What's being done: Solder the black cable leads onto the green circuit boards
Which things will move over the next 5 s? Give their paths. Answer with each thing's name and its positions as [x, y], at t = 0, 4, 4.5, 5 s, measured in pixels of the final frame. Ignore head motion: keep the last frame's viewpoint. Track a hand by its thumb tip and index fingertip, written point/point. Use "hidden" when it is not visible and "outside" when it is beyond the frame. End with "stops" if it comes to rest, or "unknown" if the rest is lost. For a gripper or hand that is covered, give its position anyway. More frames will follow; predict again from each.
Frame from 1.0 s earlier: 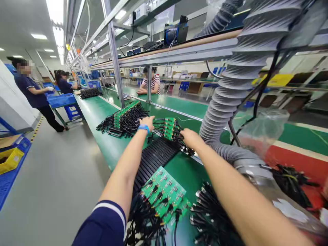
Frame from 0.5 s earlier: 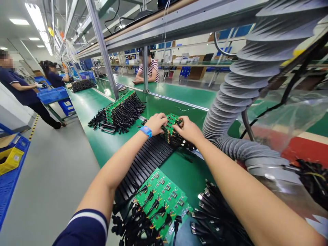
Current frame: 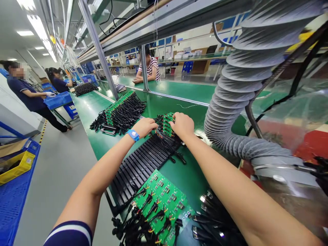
stack of green circuit boards with black cables: [166, 126] [173, 126] stops

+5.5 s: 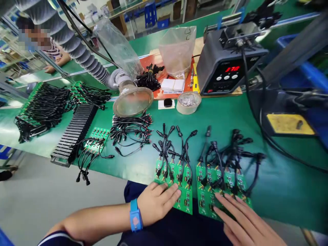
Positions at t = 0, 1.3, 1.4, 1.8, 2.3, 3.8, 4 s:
green circuit board panel with black cables: hidden [180, 202] [180, 202] [175, 164] [181, 169] hidden hidden
green circuit board panel with black cables: [174, 186] [215, 173] hidden [172, 180] [170, 181] [175, 179] [175, 179]
green circuit board panel with black cables: hidden [230, 209] [230, 209] [220, 162] hidden [193, 158] [188, 170]
green circuit board panel with black cables: [221, 191] outside [267, 141] [217, 179] [246, 155] [208, 154] [200, 166]
left hand: [171, 201]/[180, 192] [182, 147]/[190, 138] [185, 138]/[200, 125] [169, 175]/[180, 169] [171, 185]/[178, 173] [195, 194]/[169, 150] [196, 195]/[172, 153]
right hand: [227, 219]/[211, 202] outside/[316, 124] [295, 159]/[268, 136] [216, 186]/[209, 169] [244, 167]/[238, 142] [213, 173]/[181, 139] [216, 182]/[176, 153]

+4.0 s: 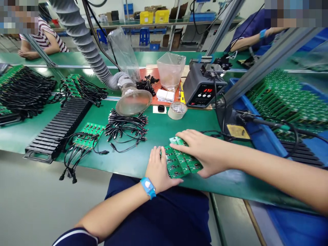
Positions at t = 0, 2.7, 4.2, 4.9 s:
bunch of short black cable leads: [127, 128] [128, 134] [138, 145] [143, 146]
black soldering iron: [268, 124] [235, 129] [206, 171] [192, 177]
left hand: [183, 183]/[166, 147] [133, 123]/[128, 122] [151, 150]/[149, 148] [155, 149]/[151, 151]
right hand: [201, 168]/[172, 146] [232, 133]/[230, 134] [196, 172]/[197, 161] [182, 172]/[180, 162]

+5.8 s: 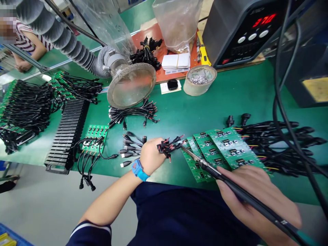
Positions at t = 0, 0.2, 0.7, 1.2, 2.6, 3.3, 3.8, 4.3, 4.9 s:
bunch of short black cable leads: [153, 148] [153, 149] [153, 148] [153, 148] [153, 156] stops
black soldering iron: [243, 194] [253, 191] [247, 193] [265, 191] [285, 221] [253, 207] [258, 203] [249, 201] [262, 197]
left hand: [169, 146]/[165, 151] [168, 147]/[166, 150] [170, 147]/[168, 148] [170, 148]/[168, 148] [174, 158]/[176, 157] [179, 157]/[176, 159] [179, 158]/[176, 160] [178, 158]/[177, 158] [178, 158]/[176, 157]
right hand: [220, 179]/[216, 171] [230, 180]/[225, 174] [218, 175]/[215, 167] [240, 180]/[238, 174] [260, 205]/[257, 196] [231, 190]/[226, 182] [235, 190]/[231, 182] [228, 187]/[223, 178] [250, 193]/[245, 184]

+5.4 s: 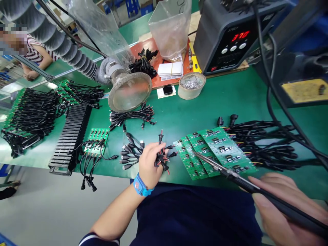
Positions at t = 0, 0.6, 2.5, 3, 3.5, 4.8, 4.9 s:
bunch of short black cable leads: [150, 156] [151, 165] [151, 165] [148, 165] [151, 165] [153, 168] [154, 168]
black soldering iron: [261, 193] [263, 202] [240, 200] hidden hidden [251, 211] [251, 211]
left hand: [165, 153]/[166, 146] [175, 170]/[176, 167] [176, 165]/[172, 166] [171, 167]/[170, 160] [168, 168]/[179, 156] [179, 170]/[186, 168] [178, 169]/[185, 167]
right hand: [252, 189]/[245, 180] [256, 200]/[249, 189] [227, 193]/[221, 184] unknown

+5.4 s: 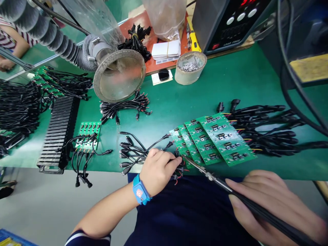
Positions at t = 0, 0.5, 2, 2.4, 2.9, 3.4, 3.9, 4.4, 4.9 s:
bunch of short black cable leads: [150, 161] [150, 161] [147, 147] [147, 145] [147, 155] [150, 164] [150, 161] stops
black soldering iron: [249, 202] [257, 196] hidden [264, 203] [269, 204] [265, 213] [257, 215] [255, 213] [261, 209]
left hand: [173, 161]/[181, 158] [175, 161]/[181, 157] [180, 158]/[178, 157] [180, 155]/[178, 154] [166, 161]/[172, 156] [173, 171]/[181, 166] [176, 169]/[182, 165] stops
right hand: [232, 191]/[227, 186] [246, 192]/[238, 183] unknown

